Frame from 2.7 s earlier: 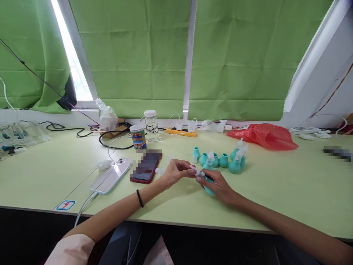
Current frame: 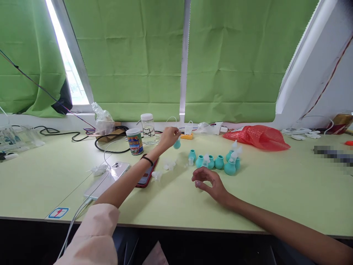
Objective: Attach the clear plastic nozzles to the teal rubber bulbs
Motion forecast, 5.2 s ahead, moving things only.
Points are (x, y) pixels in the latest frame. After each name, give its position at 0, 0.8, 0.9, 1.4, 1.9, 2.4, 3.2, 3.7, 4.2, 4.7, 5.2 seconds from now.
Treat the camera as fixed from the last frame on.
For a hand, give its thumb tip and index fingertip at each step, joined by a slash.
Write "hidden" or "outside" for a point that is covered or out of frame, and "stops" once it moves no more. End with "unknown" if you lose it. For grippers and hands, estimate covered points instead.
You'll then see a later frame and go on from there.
teal rubber bulb: (177, 144) (176, 151) stops
clear plastic nozzle collar: (191, 161) (191, 161) (191, 161) (191, 161) (191, 161) (191, 161) (191, 161) (191, 161) (192, 177) (193, 171) (192, 172)
left hand: (180, 133)/(178, 135) (175, 164)/(176, 167) (175, 166)/(176, 169) (183, 166)/(186, 162) (186, 173)/(190, 168) (171, 163)/(174, 159) (183, 169)/(184, 171) (187, 162)/(192, 163) (189, 179)/(190, 179) (189, 174)/(189, 170) (189, 174)/(189, 170)
right hand: (195, 182)/(195, 177) (193, 188)/(194, 191) (192, 189)/(194, 192) (191, 185)/(191, 182) (192, 188)/(191, 187) (191, 188)/(191, 187) (192, 187)/(191, 188) (192, 187)/(191, 188) (191, 180)/(190, 173) (194, 173)/(190, 170) (194, 174)/(189, 173)

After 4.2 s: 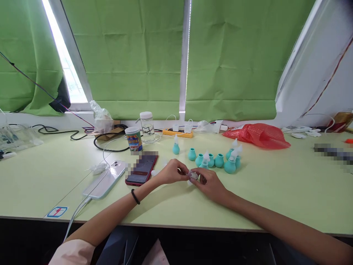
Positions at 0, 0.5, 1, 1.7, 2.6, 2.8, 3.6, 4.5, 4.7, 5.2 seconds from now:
teal rubber bulb: (192, 155) (192, 155) (192, 155) (192, 155) (192, 155) (192, 155) (192, 155) (192, 155) (191, 155) (178, 176)
left hand: (190, 177)/(190, 178) (190, 172)/(190, 168) (190, 172)/(190, 168) (190, 174)/(190, 172) (191, 176)/(187, 174) (190, 176)/(187, 174) (192, 175)/(184, 174) (191, 154)/(193, 146) (193, 154)/(193, 149) (185, 179)/(185, 172)
right hand: (192, 179)/(190, 171) (195, 171)/(190, 168) (195, 172)/(189, 171) (194, 173)/(189, 177) (194, 174)/(188, 180) (195, 173)/(187, 180) (193, 176)/(187, 182) (193, 181)/(191, 181) (193, 182)/(191, 181) (197, 177)/(196, 172)

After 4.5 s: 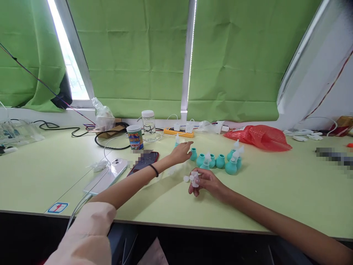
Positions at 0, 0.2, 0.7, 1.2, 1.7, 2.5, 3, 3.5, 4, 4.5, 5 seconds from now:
teal rubber bulb: (193, 155) (192, 155) (179, 175) (179, 178) (180, 181) (183, 181) (188, 179) (191, 179) (204, 179) stops
clear plastic nozzle collar: (195, 179) (193, 180) (199, 173) (192, 181) (193, 181) (195, 176) (203, 172) (202, 170) (196, 171) (196, 175) (197, 176)
clear plastic nozzle tip: hidden hidden hidden hidden hidden hidden hidden hidden (191, 165) (191, 169) (190, 173)
left hand: (192, 153)/(194, 146) (193, 154)/(193, 149) (186, 178)/(186, 172) (189, 190)/(187, 180) (189, 190)/(184, 181) (189, 185)/(189, 173) (169, 157)/(171, 150) (166, 164)/(169, 166) (190, 163)/(188, 162) (191, 172)/(191, 166) (191, 176)/(189, 172)
right hand: (194, 181)/(191, 181) (194, 182)/(192, 181) (198, 177)/(197, 172) (193, 188)/(190, 180) (193, 187)/(189, 181) (194, 182)/(188, 176) (195, 177)/(197, 174) (195, 173)/(195, 172) (195, 176)/(194, 177) (195, 179)/(192, 174) (197, 178)/(195, 172)

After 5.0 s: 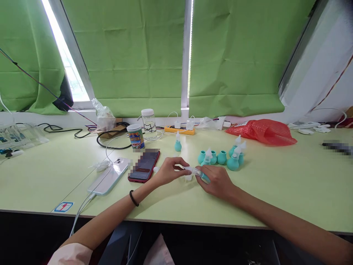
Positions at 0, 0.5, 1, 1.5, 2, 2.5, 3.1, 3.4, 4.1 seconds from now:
teal rubber bulb: (205, 177) (204, 177) (201, 182) (204, 180) (206, 178) (209, 187) (189, 150) (190, 155) (190, 155)
clear plastic nozzle collar: (198, 173) (198, 173) (196, 180) (197, 183) (197, 173) (200, 173) (189, 141) (190, 147) (190, 147)
clear plastic nozzle tip: (191, 170) (192, 171) (191, 178) (193, 181) (192, 169) (196, 167) (189, 136) (189, 143) (190, 143)
left hand: (192, 174)/(190, 169) (192, 176)/(192, 168) (192, 183)/(192, 180) (192, 184)/(188, 184) (196, 175)/(196, 167) (197, 169)/(195, 173) (193, 137)/(190, 138) (192, 143)/(191, 142) (183, 167)/(184, 169)
right hand: (198, 175)/(196, 170) (199, 175)/(196, 169) (197, 181)/(195, 178) (196, 183)/(196, 181) (194, 177)/(194, 176) (197, 176)/(197, 182) (192, 187)/(194, 188) (195, 183)/(195, 185) (189, 196)/(180, 180)

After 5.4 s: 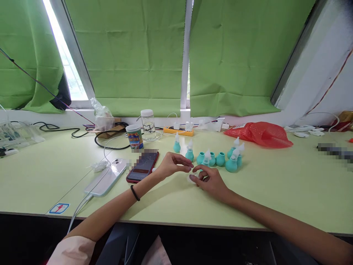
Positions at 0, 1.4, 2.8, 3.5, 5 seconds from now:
teal rubber bulb: (212, 159) (212, 159) (212, 159) (212, 159) (202, 185)
clear plastic nozzle collar: (192, 172) (194, 174) (194, 172) (190, 167) (187, 160)
left hand: (191, 170)/(192, 164) (191, 172)/(194, 171) (197, 177)/(199, 168) (194, 170)/(196, 160) (190, 164)/(188, 158)
right hand: (191, 177)/(192, 174) (193, 176)/(193, 173) (195, 178)/(192, 170) (214, 160)/(213, 153) (196, 187)/(194, 179)

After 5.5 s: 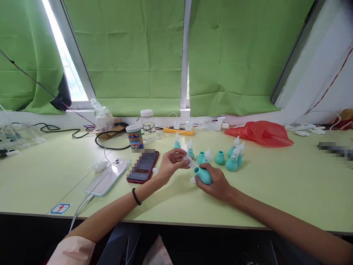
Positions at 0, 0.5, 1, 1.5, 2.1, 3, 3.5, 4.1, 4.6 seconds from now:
teal rubber bulb: (204, 175) (204, 174) (201, 183) (202, 185) (201, 188) (201, 183) (206, 177) (206, 176) (207, 183)
clear plastic nozzle collar: (189, 160) (191, 164) (190, 177) (190, 181) (191, 186) (196, 175) stops
clear plastic nozzle tip: (175, 157) (175, 157) (175, 157) (175, 157) (175, 157) (183, 159) (188, 160) (190, 165) (190, 166)
left hand: (190, 162)/(188, 155) (192, 165)/(190, 164) (188, 168)/(179, 176) (188, 171)/(179, 182) (190, 177)/(182, 186) (175, 158)/(176, 150) (185, 157)/(186, 155) (189, 169)/(192, 164) (189, 167)/(192, 164)
right hand: (198, 177)/(198, 170) (199, 175)/(198, 168) (194, 185)/(194, 180) (194, 190)/(197, 188) (195, 200)/(196, 194) (194, 185)/(194, 185) (198, 180)/(201, 183) (197, 180)/(203, 183) (199, 181)/(200, 186)

